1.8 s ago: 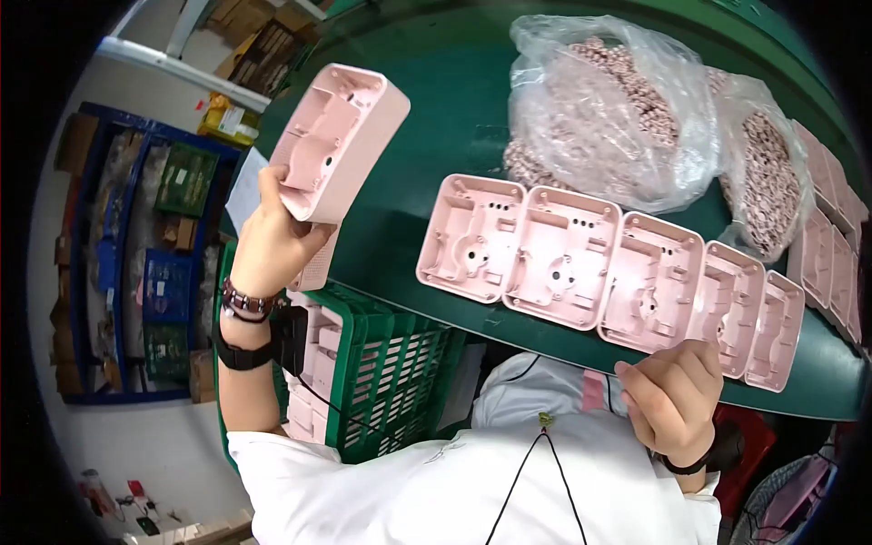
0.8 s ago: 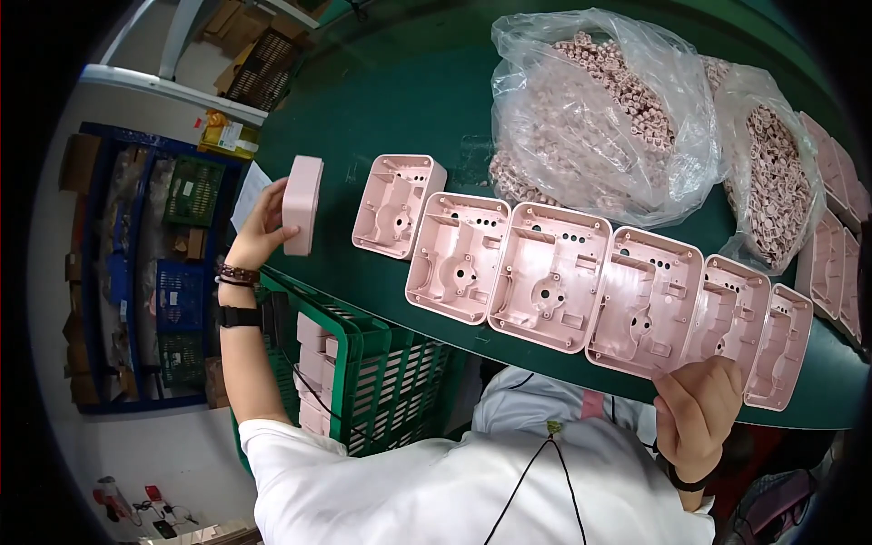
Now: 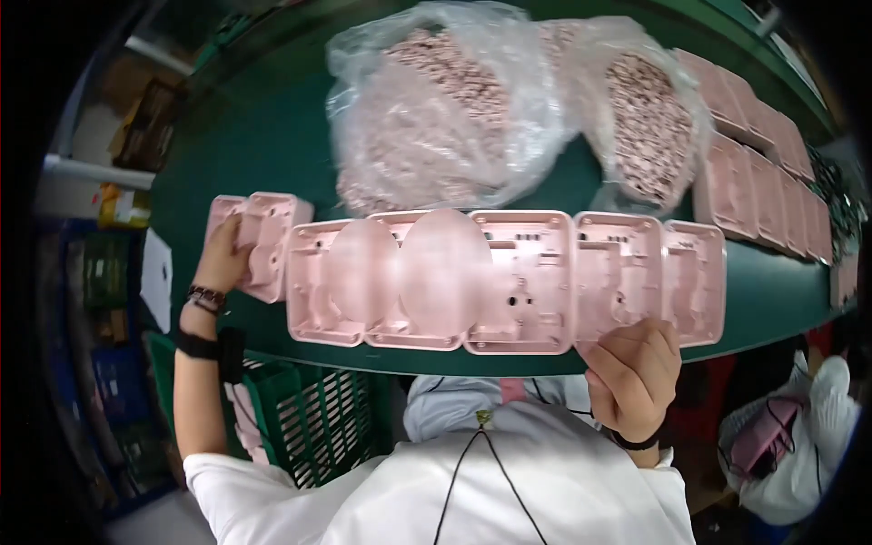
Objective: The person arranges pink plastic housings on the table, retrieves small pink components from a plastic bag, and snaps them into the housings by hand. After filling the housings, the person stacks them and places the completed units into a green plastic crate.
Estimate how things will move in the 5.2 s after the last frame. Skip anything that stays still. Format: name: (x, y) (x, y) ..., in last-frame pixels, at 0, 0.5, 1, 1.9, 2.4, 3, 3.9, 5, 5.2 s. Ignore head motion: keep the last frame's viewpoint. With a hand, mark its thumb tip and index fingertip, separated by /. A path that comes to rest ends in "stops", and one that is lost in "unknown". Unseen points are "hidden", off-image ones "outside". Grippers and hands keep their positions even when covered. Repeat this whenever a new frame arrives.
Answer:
pink plastic housing: (272, 245) (263, 283) (262, 280) stops
pink plastic housing: (225, 232) (223, 278) stops
pink plastic housing: (519, 282) (516, 285) (508, 262) stops
handful of small pink components: hidden hidden hidden hidden (459, 52) (517, 233) (479, 273) hidden hidden
small pink button component: hidden hidden hidden hidden hidden hidden (502, 255) (790, 274) (779, 271)
left hand: (251, 244)/(243, 215) (249, 291)/(244, 254) (395, 149)/(397, 98) (470, 87)/(466, 68) (465, 49)/(449, 33) (466, 137)/(524, 163) (483, 279)/(497, 269) outside outside
right hand: (591, 359)/(594, 340) (711, 302)/(717, 284) (720, 302)/(720, 284) (727, 327)/(729, 319) (722, 329)/(722, 320) (522, 307)/(537, 265) (513, 263)/(515, 240) (782, 277)/(793, 280) (772, 278)/(783, 281)

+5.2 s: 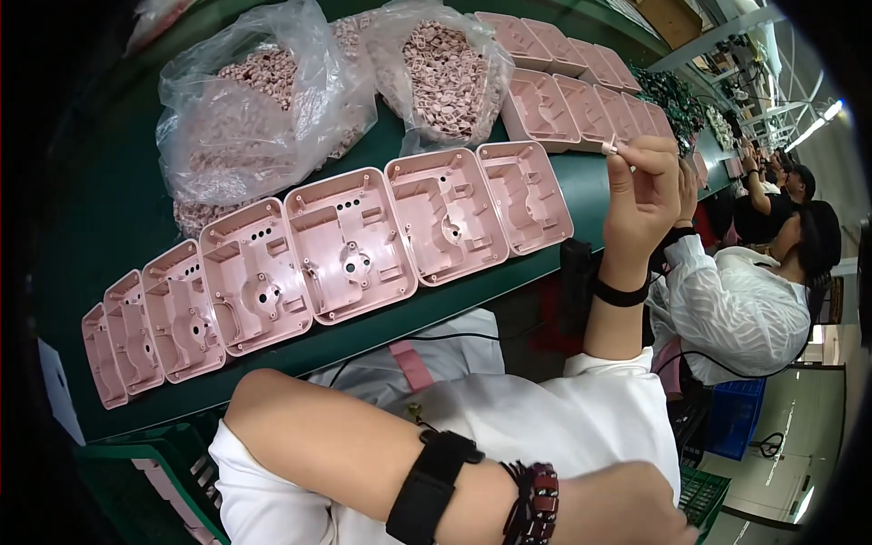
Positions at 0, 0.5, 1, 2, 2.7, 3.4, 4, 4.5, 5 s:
handful of small pink components: hidden hidden hidden hidden hidden (263, 340) (353, 305) (354, 313) (341, 326)
small pink button component: (610, 146) (654, 178) (635, 181) (589, 165) hidden hidden hidden hidden hidden
small pink button component: hidden hidden hidden hidden hidden hidden hidden (389, 286) (398, 326)
left hand: (646, 528)/(635, 525) outside/(562, 544) outside/(587, 529) (559, 544)/(571, 525) (299, 444)/(338, 402) (249, 348)/(271, 339) (329, 273)/(391, 259) (376, 304)/(389, 285) (415, 350)/(399, 335)
right hand: (607, 155)/(619, 152) (648, 180)/(658, 182) (628, 185)/(637, 184) (599, 169)/(606, 163) (523, 183)/(522, 174) (529, 175)/(529, 172) (396, 350)/(379, 307) (399, 317)/(397, 285) (414, 343)/(411, 322)

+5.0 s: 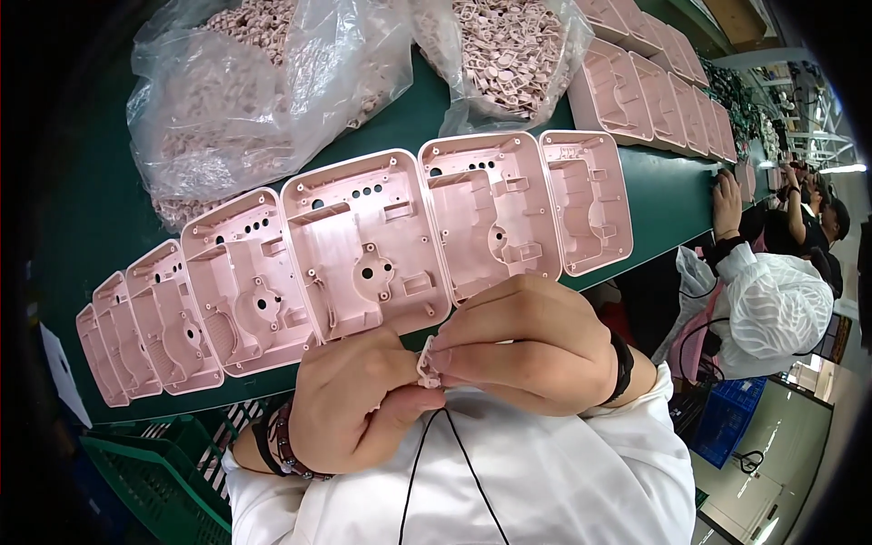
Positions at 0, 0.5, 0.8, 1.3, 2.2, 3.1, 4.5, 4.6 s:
handful of small pink components: (355, 365) (341, 375) (280, 378) (250, 356) (306, 363) hidden (190, 354) (196, 345)
small pink button component: (428, 364) (506, 154) hidden hidden hidden hidden hidden hidden
small pink button component: hidden hidden hidden hidden (348, 341) (371, 202) hidden hidden
left hand: (447, 398)/(428, 375) (381, 391)/(355, 355) (315, 380)/(287, 354) (267, 359)/(260, 334) (356, 353)/(315, 281) (253, 416)/(221, 394) (127, 345)/(199, 239) (139, 341)/(205, 241)
right hand: (445, 378)/(445, 369) (538, 146)/(550, 134) (497, 173)/(498, 162) (516, 167)/(514, 163) (377, 389)/(357, 343) (401, 201)/(386, 182) (239, 338)/(207, 311) (237, 337)/(203, 308)

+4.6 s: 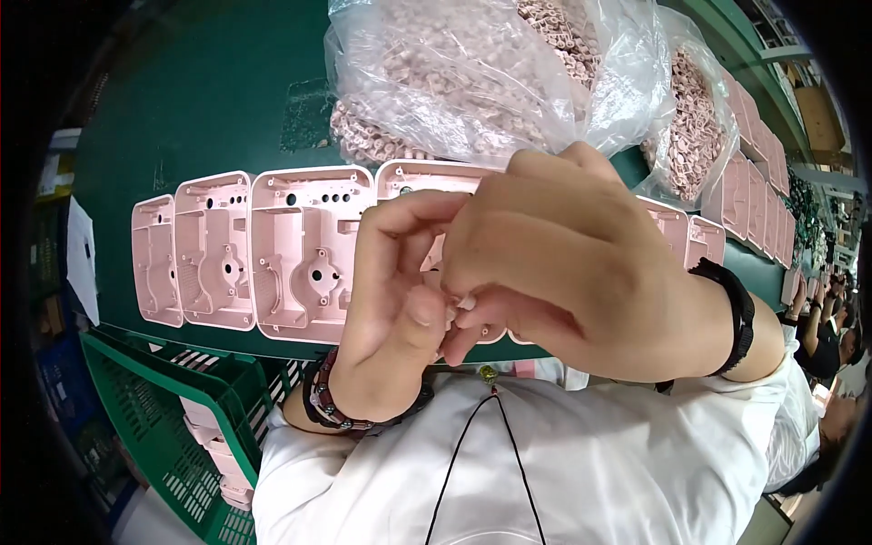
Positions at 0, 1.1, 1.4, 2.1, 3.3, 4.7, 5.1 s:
handful of small pink components: (447, 322) hidden hidden hidden (326, 327) (226, 333) hidden
small pink button component: hidden hidden hidden hidden (352, 222) (296, 280) (364, 265)
left hand: (384, 305)/(442, 198) (319, 432)/(345, 388) (200, 398)/(269, 408) (199, 370)/(261, 380) (277, 241)/(323, 270) (248, 334)/(239, 300) (172, 353)/(195, 327)
right hand: (486, 320)/(480, 286) (484, 261)/(487, 240) (479, 203)/(480, 191) (489, 188)/(475, 177) (333, 252)/(283, 241) (281, 274)/(281, 263) (338, 181)/(336, 176)

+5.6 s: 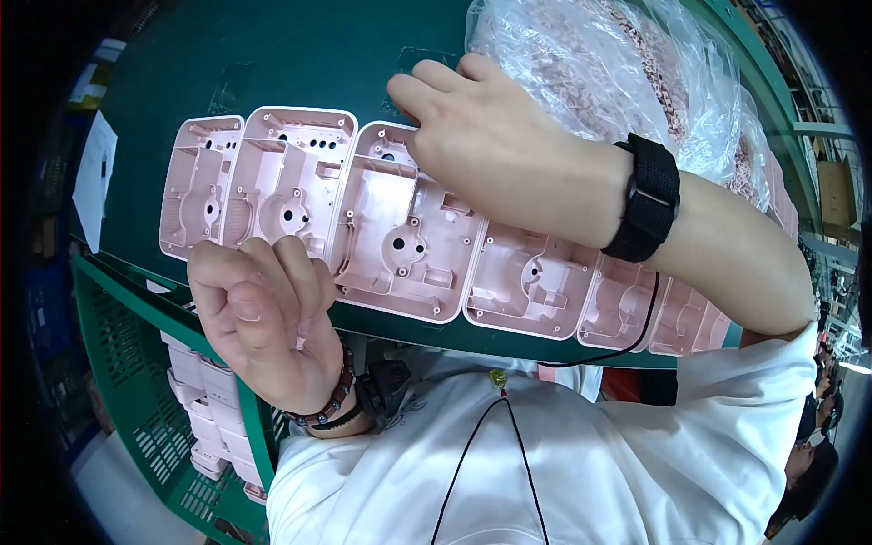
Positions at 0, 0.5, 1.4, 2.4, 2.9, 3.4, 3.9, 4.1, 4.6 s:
pink plastic housing: (289, 188) (289, 188) (348, 197) (549, 263) stops
pink plastic housing: (200, 187) (200, 187) (228, 162) (419, 243) stops
pink plastic housing: (407, 225) (407, 225) (424, 229) (633, 304) stops
pink plastic housing: (531, 263) (531, 263) (526, 251) (687, 314) stops
pink plastic housing: (621, 296) (621, 296) (613, 282) (718, 328) stops
pink plastic housing: (679, 315) (679, 315) (680, 305) (740, 336) (740, 336) (740, 336) (740, 336) (740, 336) hidden
pink plastic housing: (711, 328) (711, 328) (732, 324) (755, 341) (755, 341) (755, 341) (755, 341) (755, 341) hidden
handful of small pink components: hidden hidden hidden (649, 350) (655, 340) (565, 360) (473, 316) (428, 294) (318, 237)
small pink button component: (548, 250) (634, 255) (634, 255) (634, 255) (634, 255) (634, 255) (634, 255) (634, 255) hidden
small pink button component: hidden hidden hidden hidden (643, 358) (609, 369) (556, 378) (554, 370) (582, 212)
left hand: (241, 306)/(253, 282) (262, 208)/(245, 189) (211, 180)/(196, 175) (704, 359)/(629, 288) (707, 278)/(654, 294) (599, 370)/(608, 341) (554, 378)/(581, 339) (541, 373)/(572, 328) (271, 231)/(247, 212)
right hand: (450, 160)/(443, 152) (717, 267)/(700, 224) (708, 330)/(725, 317) (672, 415)/(691, 386) (599, 383)/(645, 360) (595, 391)/(627, 383) (582, 390)/(590, 387) (579, 387)/(580, 383) (608, 235)/(616, 227)

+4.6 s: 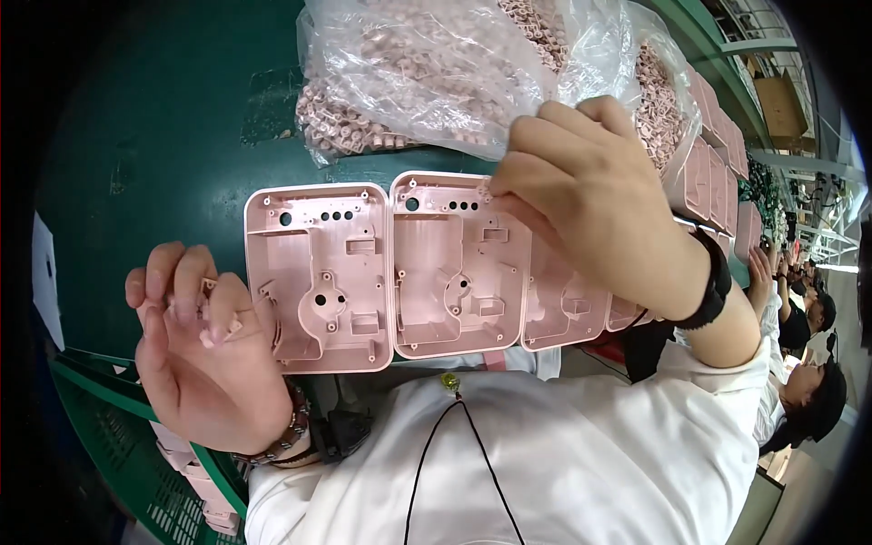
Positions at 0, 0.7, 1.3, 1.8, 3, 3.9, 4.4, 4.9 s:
handful of small pink components: (213, 311) (192, 290) (189, 289) (272, 362) (227, 339) (166, 297) (165, 301) (121, 328)
small pink button component: (485, 193) hidden hidden hidden hidden hidden hidden (467, 201)
small pink button component: hidden hidden hidden (251, 239) (293, 300) hidden hidden (345, 211)
left hand: (170, 322)/(147, 310) (183, 305)/(146, 274) (177, 296)/(150, 273) (198, 265)/(204, 217) (305, 340)/(246, 318) (174, 300)/(142, 286) (168, 305)/(135, 284) (107, 334)/(87, 303)
right hand: (521, 211)/(528, 200) (482, 213)/(491, 206) (494, 208)/(482, 195) (421, 271)/(385, 245) (320, 320)/(282, 298) (346, 206)/(351, 193) (371, 211)/(372, 202) (734, 298)/(732, 235)

